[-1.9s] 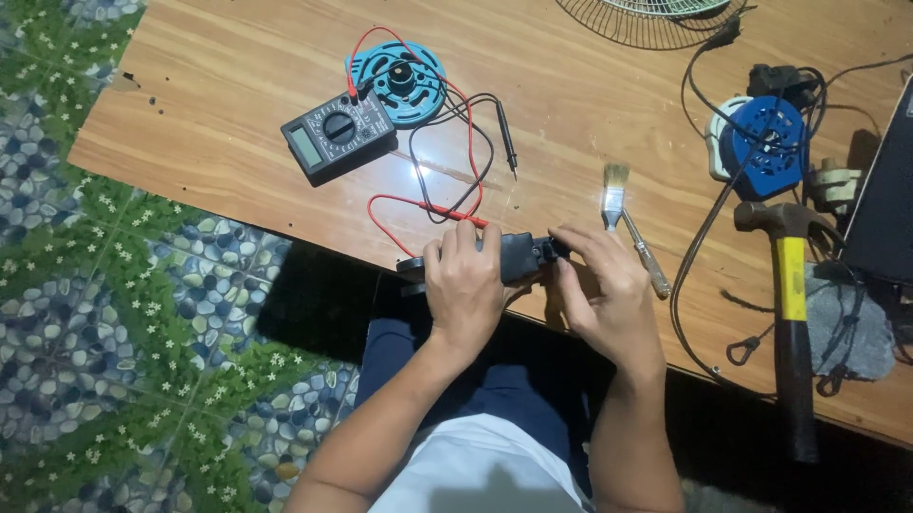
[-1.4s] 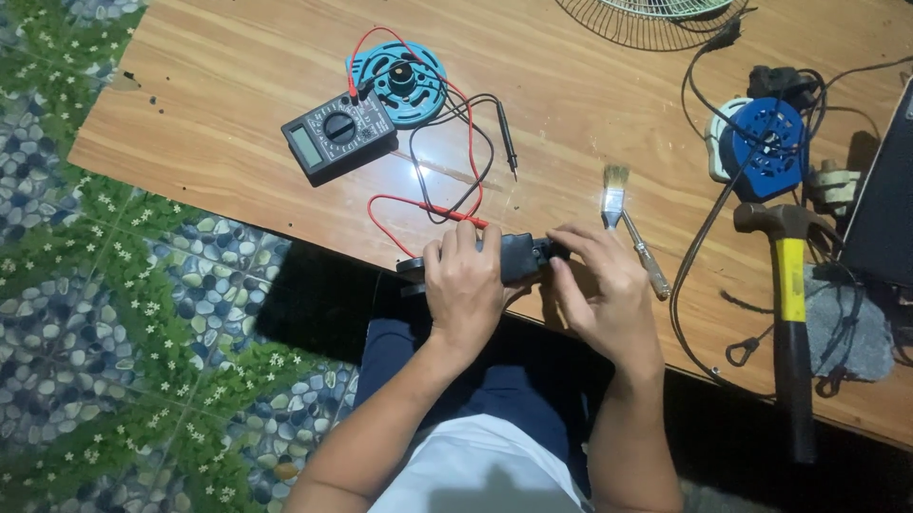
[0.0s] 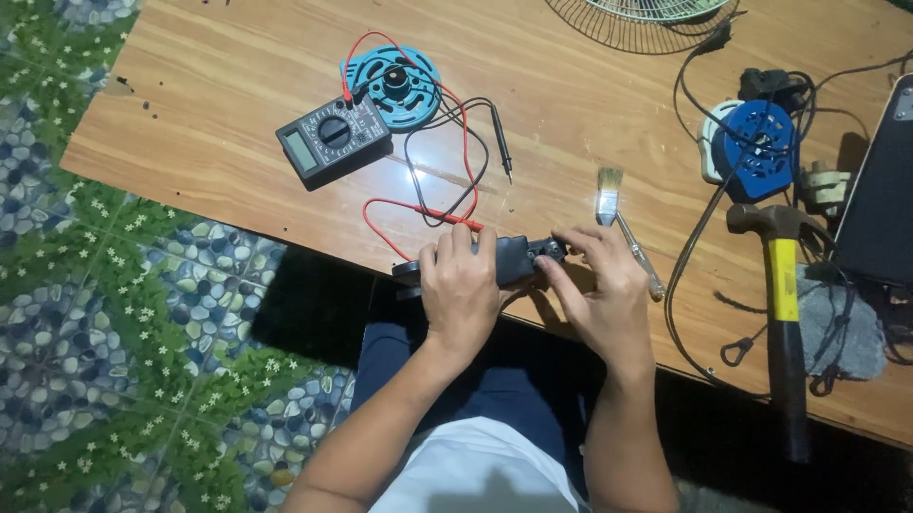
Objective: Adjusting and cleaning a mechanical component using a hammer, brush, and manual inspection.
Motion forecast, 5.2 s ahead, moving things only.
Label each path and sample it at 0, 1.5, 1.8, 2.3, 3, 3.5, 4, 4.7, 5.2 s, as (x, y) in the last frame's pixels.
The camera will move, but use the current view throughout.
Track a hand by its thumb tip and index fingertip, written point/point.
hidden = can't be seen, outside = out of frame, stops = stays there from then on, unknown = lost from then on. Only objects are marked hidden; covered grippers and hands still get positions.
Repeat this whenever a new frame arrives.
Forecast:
small black knob: (552, 249) (551, 254) (553, 250) (553, 250) (553, 251) (555, 249) (551, 250) (604, 212) (603, 220)
right hand: (542, 259)/(555, 230) (554, 258)/(543, 232) (548, 258)/(552, 231) (536, 264)/(552, 225) (533, 260)/(555, 223) (545, 260)/(549, 229) (550, 258)/(542, 230) (595, 218)/(592, 194) (576, 215)/(578, 206)

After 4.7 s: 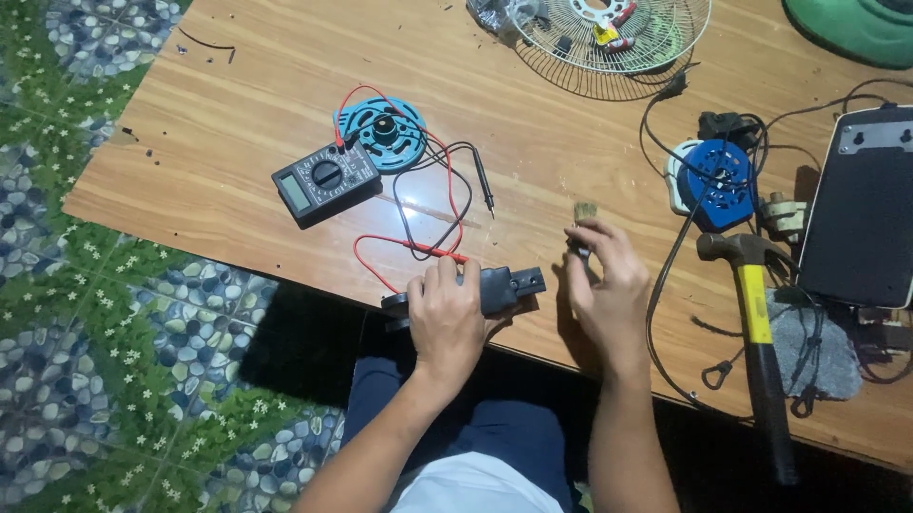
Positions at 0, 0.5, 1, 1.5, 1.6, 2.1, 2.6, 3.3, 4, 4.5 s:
clear-handled screwdriver: hidden hidden hidden hidden hidden (614, 286) (622, 278) (655, 277) (630, 281) (577, 280)
left hand: (507, 311)/(471, 270) (504, 313)/(474, 269) (507, 317)/(475, 274) (507, 318)/(475, 273) (515, 314)/(475, 273) (504, 318)/(475, 271) (500, 321)/(474, 263) (475, 331)/(463, 263) (484, 322)/(463, 262) (492, 316)/(467, 263)
right hand: (571, 252)/(567, 231) (555, 250)/(557, 243) (564, 259)/(571, 251) (559, 265)/(569, 256) (568, 265)/(576, 257) (594, 274)/(606, 265) (616, 277)/(623, 264) (642, 278)/(660, 268) (639, 278)/(685, 258) (579, 267)/(595, 238)

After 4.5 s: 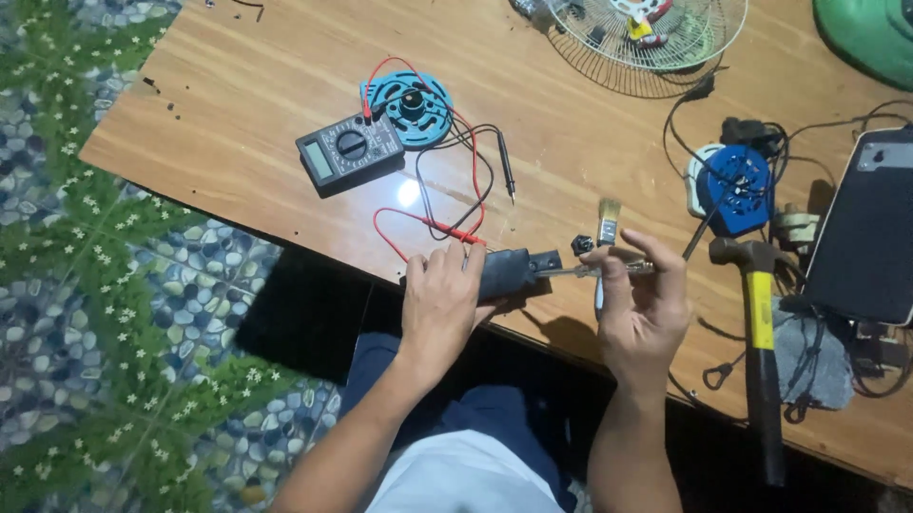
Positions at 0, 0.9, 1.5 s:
clear-handled screwdriver: (599, 269) (578, 264) (577, 256)
right hand: (605, 256)/(624, 227) (581, 246)/(601, 219) (583, 240)/(574, 228)

